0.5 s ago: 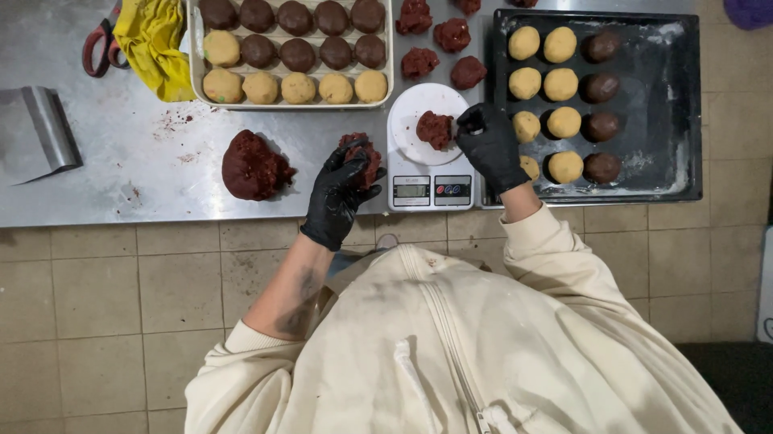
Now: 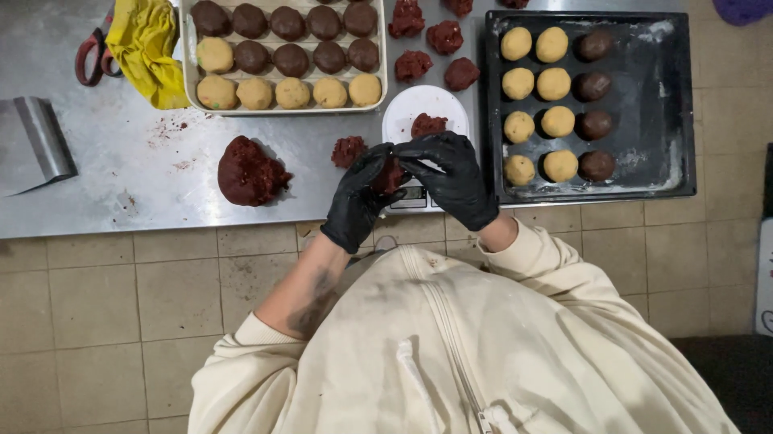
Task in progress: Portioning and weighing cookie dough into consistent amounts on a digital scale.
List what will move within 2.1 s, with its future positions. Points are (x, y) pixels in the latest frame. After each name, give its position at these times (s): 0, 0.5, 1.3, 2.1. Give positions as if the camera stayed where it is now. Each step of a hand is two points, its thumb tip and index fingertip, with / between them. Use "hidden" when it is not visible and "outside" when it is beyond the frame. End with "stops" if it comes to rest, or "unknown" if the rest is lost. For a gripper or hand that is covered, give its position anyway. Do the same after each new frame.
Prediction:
lump of dark red cookie dough: (388, 176) (363, 166) (344, 164) (378, 177)
left hand: (375, 162)/(387, 148) (352, 159)/(356, 141) (327, 158)/(331, 135) (383, 171)/(382, 156)
right hand: (403, 167)/(400, 151) (477, 125)/(479, 109) (475, 140)/(473, 125) (399, 179)/(395, 166)

